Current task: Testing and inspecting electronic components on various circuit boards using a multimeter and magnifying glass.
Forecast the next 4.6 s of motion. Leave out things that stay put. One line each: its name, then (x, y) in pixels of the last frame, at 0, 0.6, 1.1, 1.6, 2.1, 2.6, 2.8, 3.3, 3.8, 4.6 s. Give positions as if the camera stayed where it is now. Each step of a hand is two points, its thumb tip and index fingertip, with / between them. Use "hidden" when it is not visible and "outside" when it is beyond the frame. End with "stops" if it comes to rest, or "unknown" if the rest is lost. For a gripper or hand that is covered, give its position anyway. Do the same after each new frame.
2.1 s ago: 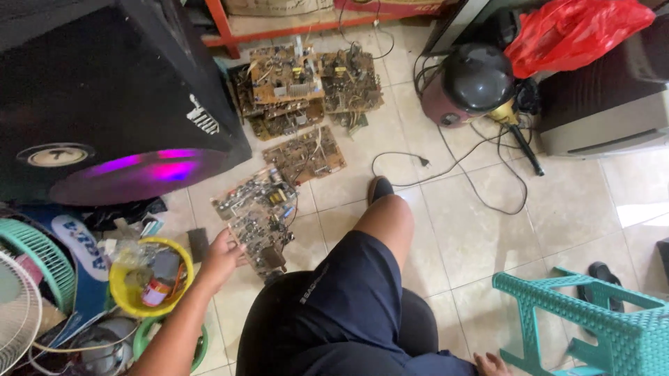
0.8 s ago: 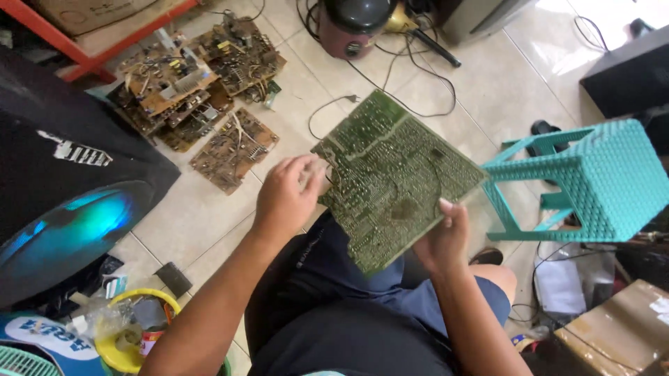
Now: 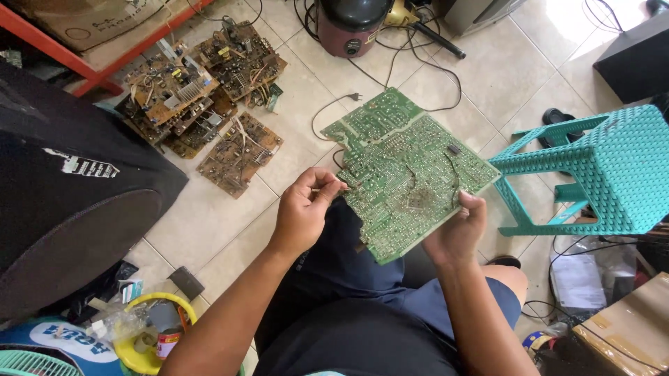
green and brown circuit board with broken edge: (406, 172) (404, 176) (395, 191) (403, 190) (416, 183) (417, 192) (434, 187) (440, 182) (429, 188) (451, 162)
left hand: (337, 183)/(338, 186) (349, 185)/(343, 187) (357, 193)/(351, 193) (358, 207)/(348, 205) (365, 221)/(355, 222) (380, 221)/(370, 221) (365, 211)/(354, 212) (358, 214)/(360, 218) (376, 218)/(380, 222) (394, 194)/(392, 191)
right hand: (461, 196)/(439, 175) (460, 204)/(434, 185) (464, 202)/(437, 192) (460, 203)/(436, 191) (471, 204)/(449, 193) (470, 211)/(446, 200) (487, 222)/(468, 205) (469, 222)/(461, 220) (441, 224)/(436, 216) (469, 210)/(478, 200)

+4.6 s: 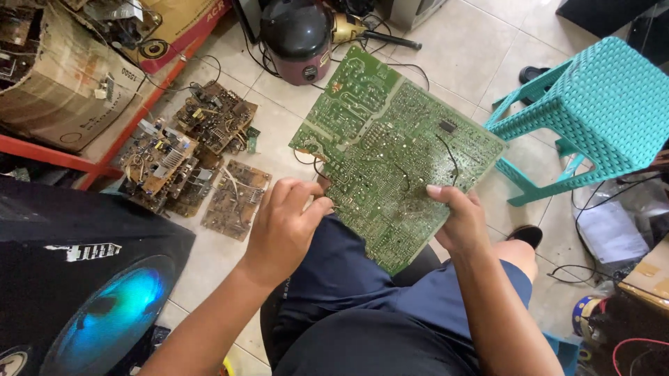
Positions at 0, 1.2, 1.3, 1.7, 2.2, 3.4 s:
green and brown circuit board with broken edge: (393, 157) (396, 171) (413, 165) (388, 186) (383, 179) (351, 213)
left hand: (329, 204)/(327, 202) (337, 202)/(348, 204) (325, 197)/(335, 200) (356, 176)/(356, 179) (342, 167)/(338, 164) (330, 188)/(335, 167)
right hand: (438, 194)/(446, 182) (447, 190)/(448, 183) (450, 185)/(447, 178) (427, 175)/(411, 174) (417, 171)/(411, 173) (366, 166)/(345, 167)

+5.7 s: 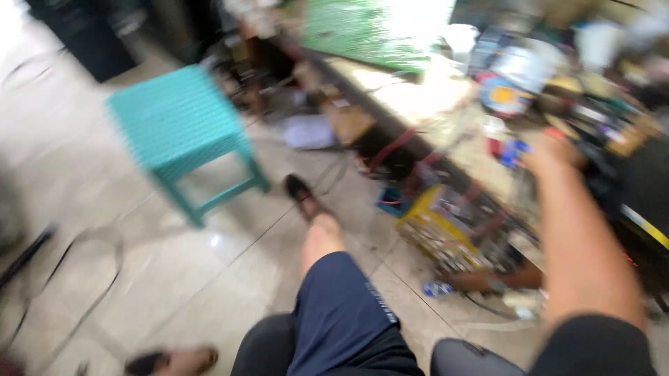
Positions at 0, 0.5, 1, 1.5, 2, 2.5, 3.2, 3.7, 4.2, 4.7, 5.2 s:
green and brown circuit board with broken edge: hidden outside outside outside outside outside outside (175, 373) (255, 283) (280, 224) (273, 161)
blue-handled cutting pliers: (513, 154) (415, 199) (216, 291) outside outside outside outside (241, 297) (323, 240) (347, 199) (350, 135)
teal plastic stool: (186, 136) (186, 136) (186, 136) (186, 136) (186, 136) (186, 136) (186, 136) (186, 136) (186, 136) (186, 136) (203, 120)
left hand: outside/(163, 368) outside outside outside outside outside outside outside (152, 329)/(166, 318) (161, 169)/(174, 188) (181, 160)/(192, 173)

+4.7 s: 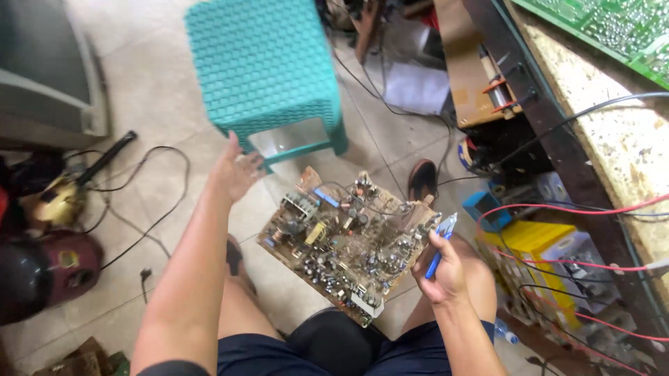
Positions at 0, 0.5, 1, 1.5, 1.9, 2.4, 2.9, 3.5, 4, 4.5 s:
green and brown circuit board with broken edge: (347, 242) (369, 195) (362, 157) (366, 177) (385, 111) (341, 101) (347, 89) (322, 88) (342, 111) (351, 106)
blue-handled cutting pliers: (440, 245) (491, 199) (466, 154) (433, 158) (429, 157) (424, 163) (425, 153) (411, 75) (410, 162) (407, 170)
teal plastic stool: (267, 78) (291, 79) (358, 47) stops
left hand: (231, 135)/(242, 149) (255, 122)/(265, 131) (238, 172)/(265, 181) (325, 230)/(280, 150) (284, 119)/(262, 126) (257, 93)/(254, 106) (243, 107)/(247, 117) (274, 160)/(269, 158) (329, 183)/(310, 179) (294, 81)/(281, 83)
right hand: (431, 234)/(433, 246) (479, 171)/(480, 187) (455, 125)/(452, 139) (430, 149)/(418, 148) (439, 131)/(421, 141) (418, 138)/(411, 151) (418, 132)/(414, 140) (405, 62)/(403, 57) (395, 146)/(399, 146) (393, 159)/(400, 158)

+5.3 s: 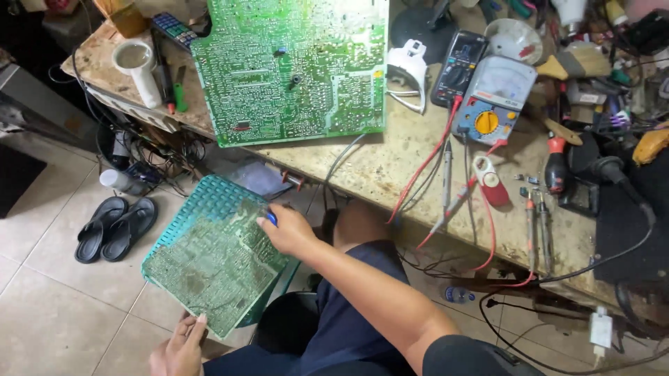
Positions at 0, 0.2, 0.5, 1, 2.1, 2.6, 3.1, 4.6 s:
blue-handled cutting pliers: (271, 216) (285, 224) (270, 214) (367, 214) (506, 195) stops
white headband magnifier: (407, 73) (407, 73) (407, 73) (407, 73) (407, 73) (407, 73) (407, 73) (625, 55)
left hand: (201, 315)/(199, 326) (198, 314)/(201, 325) (198, 313)/(192, 312) (193, 305)/(190, 307) unknown
right hand: (259, 218)/(269, 221) (274, 222)/(280, 221) (260, 214)/(266, 215) (350, 220)/(348, 195) (428, 169)/(432, 167) (469, 100)/(514, 60) (479, 49)/(515, 20) (636, 112)/(636, 128)

